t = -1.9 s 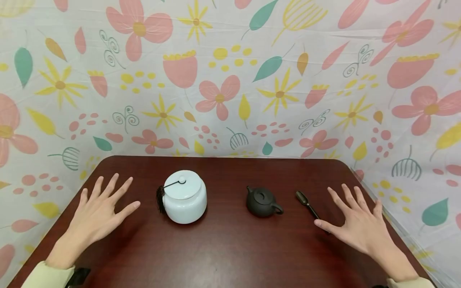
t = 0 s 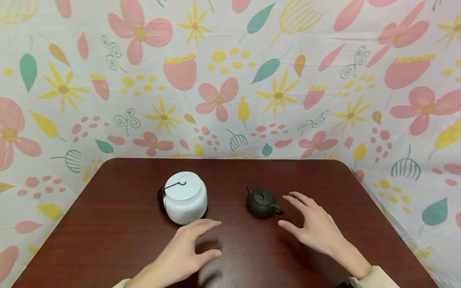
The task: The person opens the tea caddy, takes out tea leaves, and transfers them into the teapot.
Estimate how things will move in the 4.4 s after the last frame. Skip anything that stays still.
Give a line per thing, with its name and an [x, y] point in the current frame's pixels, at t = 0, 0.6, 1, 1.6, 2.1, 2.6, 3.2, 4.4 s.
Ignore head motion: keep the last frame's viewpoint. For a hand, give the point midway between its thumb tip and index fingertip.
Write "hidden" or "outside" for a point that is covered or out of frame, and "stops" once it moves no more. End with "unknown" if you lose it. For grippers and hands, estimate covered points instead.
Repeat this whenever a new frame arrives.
left hand: [228, 237] [252, 221] [256, 208] [261, 201] stops
right hand: [288, 209] [280, 203] [275, 200] [272, 196] [272, 195] stops

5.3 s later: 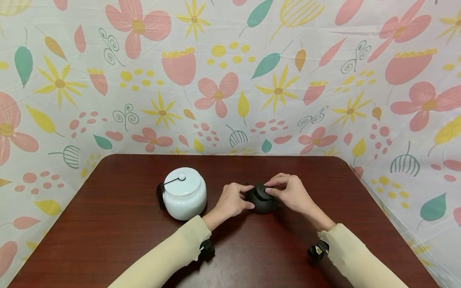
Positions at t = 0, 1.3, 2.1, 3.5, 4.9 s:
dark clay teapot lid: [264, 191] [294, 220] [290, 229] stops
left hand: [262, 196] [262, 196] [262, 196] [260, 196] [245, 212]
right hand: [272, 188] [301, 218] [296, 227] [294, 221] [268, 204]

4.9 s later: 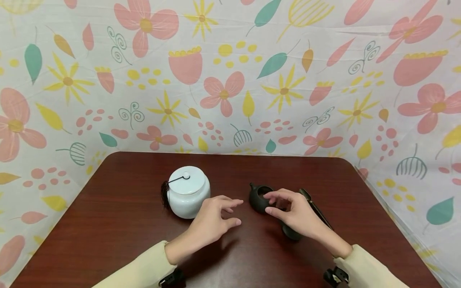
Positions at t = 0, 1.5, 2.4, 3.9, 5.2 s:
white tea caddy lid with tassel: [187, 180] [187, 180] [187, 180] [188, 180] [180, 173]
left hand: [250, 211] [194, 187] [194, 175] [196, 177] [187, 170]
right hand: [273, 204] [230, 197] [213, 187] [210, 185] [210, 186]

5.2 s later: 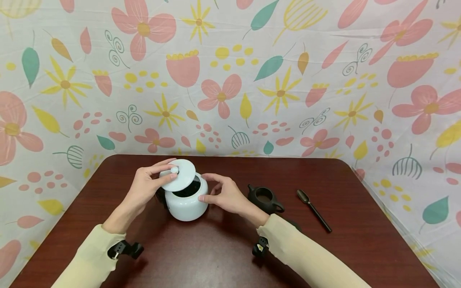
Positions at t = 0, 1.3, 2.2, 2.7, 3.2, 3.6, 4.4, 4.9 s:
white tea caddy lid with tassel: [178, 174] [148, 181] [141, 191] stops
left hand: [185, 171] [155, 178] [148, 187] [152, 190] [151, 193] [150, 193] [151, 192] [151, 189]
right hand: [208, 187] [207, 187] [208, 187] [208, 187] [208, 187] [208, 187] [209, 188] [219, 187]

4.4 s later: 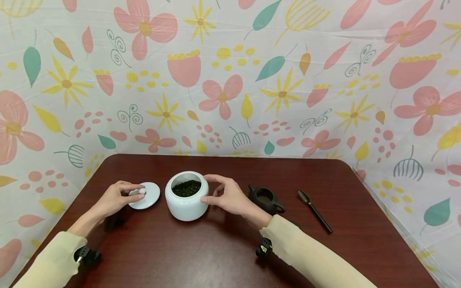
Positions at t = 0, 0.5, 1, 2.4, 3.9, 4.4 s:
left hand: [152, 192] [151, 189] [160, 187] [180, 188] stops
right hand: [209, 189] [219, 188] [233, 191] [293, 202] [325, 218] [330, 218]

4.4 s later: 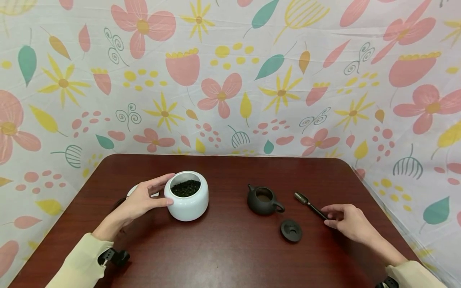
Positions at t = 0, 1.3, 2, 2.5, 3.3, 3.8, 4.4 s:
dark long-handled tea scoop: [314, 209] [316, 205] [321, 196] [319, 190] [294, 178] [269, 174] [231, 171]
right hand: [330, 217] [333, 208] [339, 194] [336, 188] [311, 176] [286, 170] [247, 168]

